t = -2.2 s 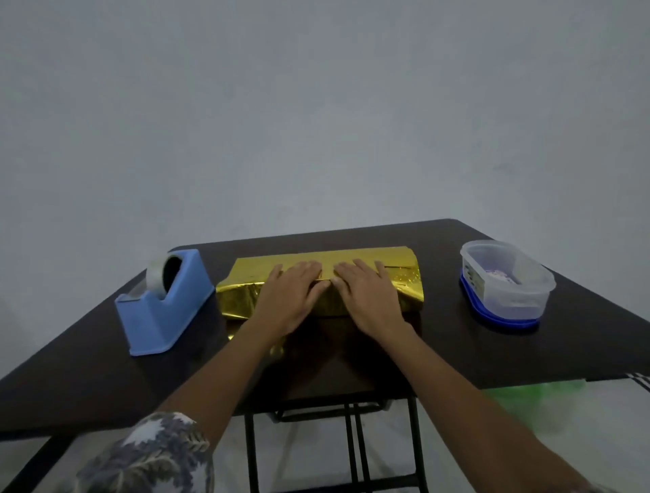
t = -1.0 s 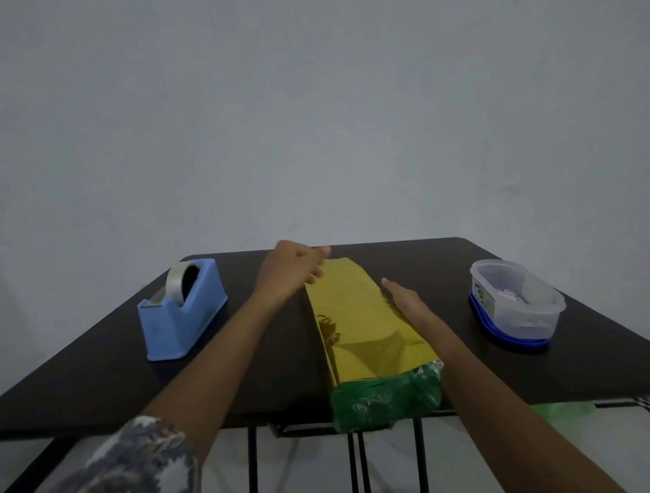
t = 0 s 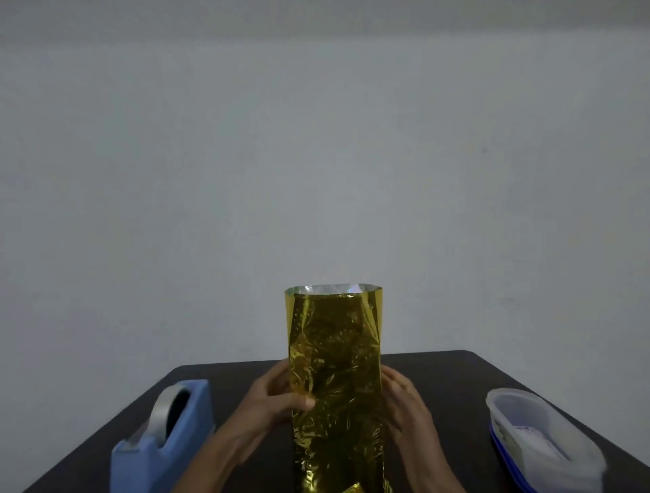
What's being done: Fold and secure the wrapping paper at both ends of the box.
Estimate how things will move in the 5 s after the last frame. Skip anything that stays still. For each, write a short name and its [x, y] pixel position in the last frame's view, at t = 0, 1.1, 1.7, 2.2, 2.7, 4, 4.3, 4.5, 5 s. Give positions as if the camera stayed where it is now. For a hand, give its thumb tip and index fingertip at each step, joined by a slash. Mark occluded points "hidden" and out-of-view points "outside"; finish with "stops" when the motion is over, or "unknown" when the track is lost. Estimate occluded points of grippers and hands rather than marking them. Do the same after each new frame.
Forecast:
box wrapped in gold foil paper: [336, 396] [336, 406] [335, 420] [336, 420] [336, 421] [335, 422] [334, 423] [335, 415] [333, 415]
left hand: [319, 412]/[313, 364] [315, 423]/[314, 373] [290, 307]/[314, 361] [340, 340]/[319, 353] [337, 342]/[316, 355] [282, 306]/[263, 292] [157, 427]/[119, 451] [156, 431]/[128, 444] [153, 423]/[153, 431]
right hand: [380, 387]/[373, 367] [344, 354]/[330, 337] [331, 366]/[334, 324] [322, 371]/[331, 325] [335, 345]/[331, 329] [327, 351]/[329, 322] [337, 349]/[333, 322] stops

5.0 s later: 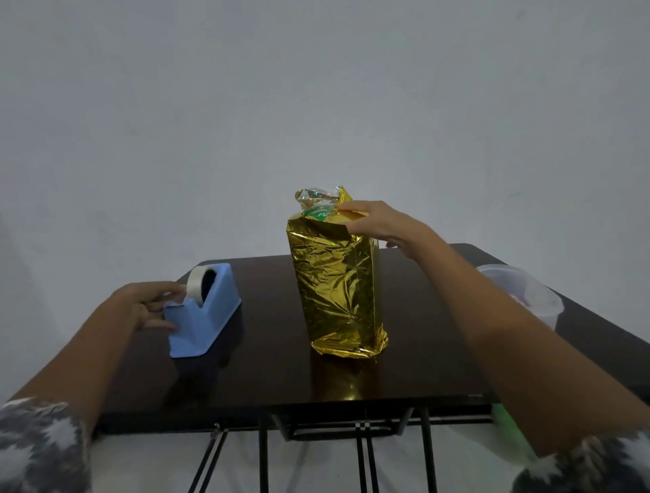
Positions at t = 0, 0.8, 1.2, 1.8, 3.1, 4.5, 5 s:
piece of clear tape: hidden hidden hidden [174, 307] [334, 184] [342, 161] [338, 174]
left hand: [187, 290]/[189, 297] [171, 315]/[170, 313] [174, 307]/[176, 308] [183, 307]/[176, 318] [333, 190]/[336, 177] [335, 183]/[306, 118] [331, 191]/[329, 158]
right hand: [334, 223]/[337, 202] [338, 223]/[338, 201] [347, 221]/[339, 202] [340, 223]/[340, 204] [309, 239]/[327, 207] [349, 165]/[353, 171] [338, 172]/[337, 182]

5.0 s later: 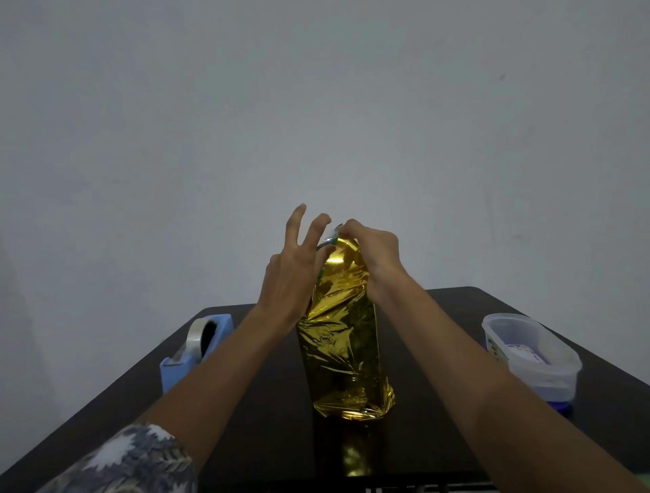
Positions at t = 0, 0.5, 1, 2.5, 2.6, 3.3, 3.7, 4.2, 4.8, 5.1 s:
piece of clear tape: [338, 230] [333, 236] [307, 219] hidden hidden [318, 216] [338, 248] [334, 252] [338, 254] [335, 268]
left hand: [332, 246]/[329, 215] [323, 250]/[325, 237] [304, 222]/[305, 227] [343, 266]/[326, 226] [342, 268]/[323, 225] [321, 223]/[323, 227] [337, 243]/[338, 240] [335, 250]/[329, 250] [339, 247]/[338, 249] [334, 260]/[330, 263]
right hand: [338, 228]/[338, 238] [333, 227]/[336, 233] [348, 262]/[347, 256] [334, 270]/[339, 255] [336, 276]/[337, 264] [335, 283]/[340, 254] stops

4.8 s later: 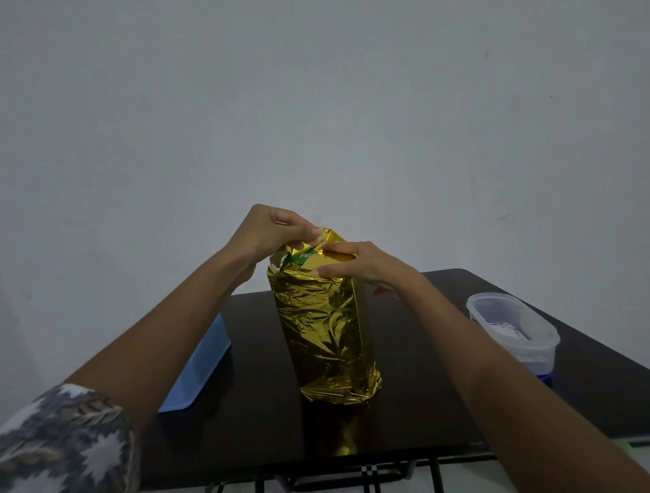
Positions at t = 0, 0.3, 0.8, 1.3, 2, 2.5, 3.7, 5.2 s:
piece of clear tape: [318, 239] [316, 253] hidden hidden hidden hidden hidden hidden
left hand: [319, 231]/[318, 233] [315, 245]/[311, 248] [314, 243]/[313, 248] [315, 244]/[313, 248] [315, 247]/[266, 230] [320, 242]/[269, 236] [282, 203]/[256, 224] [285, 247]/[299, 236]
right hand: [313, 269]/[321, 241] [318, 267]/[320, 241] [311, 272]/[319, 241] [314, 270]/[323, 241] [314, 267]/[322, 239] [310, 273]/[316, 247] [324, 297]/[356, 238] [327, 298]/[369, 234]

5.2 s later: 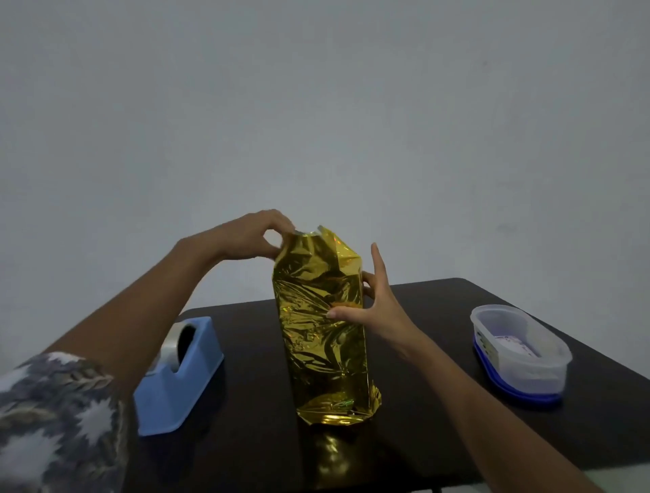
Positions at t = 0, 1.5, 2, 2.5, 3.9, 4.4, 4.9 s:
left hand: [283, 258]/[298, 246] [265, 251]/[272, 253] [293, 266]/[308, 271] [303, 214]/[304, 231] [269, 265]/[278, 268] [301, 271]/[310, 270] [312, 285]/[326, 258]

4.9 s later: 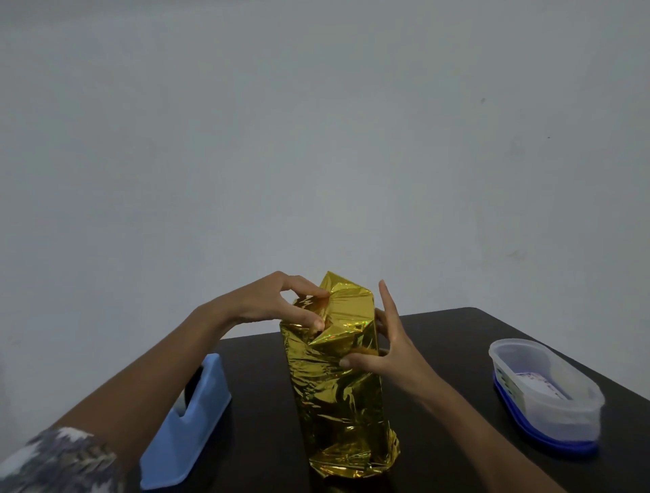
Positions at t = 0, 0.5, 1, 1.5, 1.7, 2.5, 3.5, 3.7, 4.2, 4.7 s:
left hand: [325, 326]/[337, 295] [327, 328]/[338, 294] [325, 309]/[337, 295] [322, 321]/[335, 297] [323, 326]/[333, 295] [331, 323]/[342, 297] [313, 327]/[321, 298] [309, 329]/[319, 297] [318, 332]/[325, 295] [310, 301]/[310, 288]
right hand: [335, 361]/[379, 278] [364, 288]/[360, 264] [335, 306]/[343, 282] [328, 318]/[365, 279] [325, 326]/[365, 278] [335, 284]/[325, 279] [321, 309]/[319, 298] [316, 317]/[314, 295] [314, 320]/[313, 290] [321, 319]/[324, 290]

